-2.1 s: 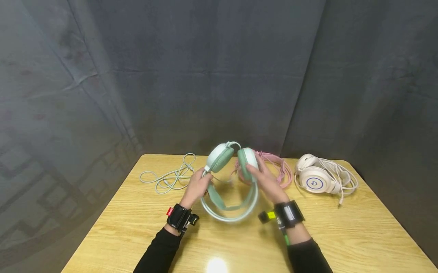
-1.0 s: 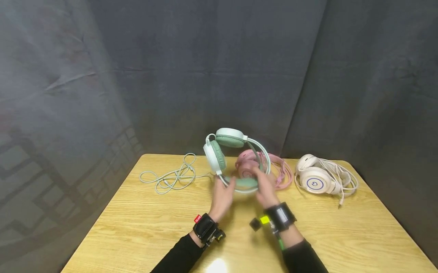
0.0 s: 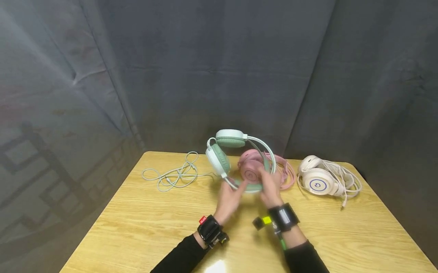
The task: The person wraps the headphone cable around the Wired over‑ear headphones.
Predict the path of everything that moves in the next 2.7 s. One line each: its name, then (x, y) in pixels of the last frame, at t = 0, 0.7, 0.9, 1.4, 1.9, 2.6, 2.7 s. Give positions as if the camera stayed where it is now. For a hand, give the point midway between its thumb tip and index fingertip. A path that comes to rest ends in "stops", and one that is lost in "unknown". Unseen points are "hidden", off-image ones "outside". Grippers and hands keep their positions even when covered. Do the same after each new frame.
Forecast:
mint green wired headphones: (240, 160) (249, 159) (252, 159) (251, 159) (261, 158) (260, 159) (260, 162)
mint green headphone cable: (175, 175) (175, 175) (175, 175) (179, 177) (180, 177) (184, 175) (184, 173)
left hand: (246, 186) (244, 183) (229, 179) (244, 188) (241, 183) (244, 176) (244, 174)
right hand: (263, 166) (280, 164) (284, 163) (286, 164) (293, 162) (289, 161) (289, 162)

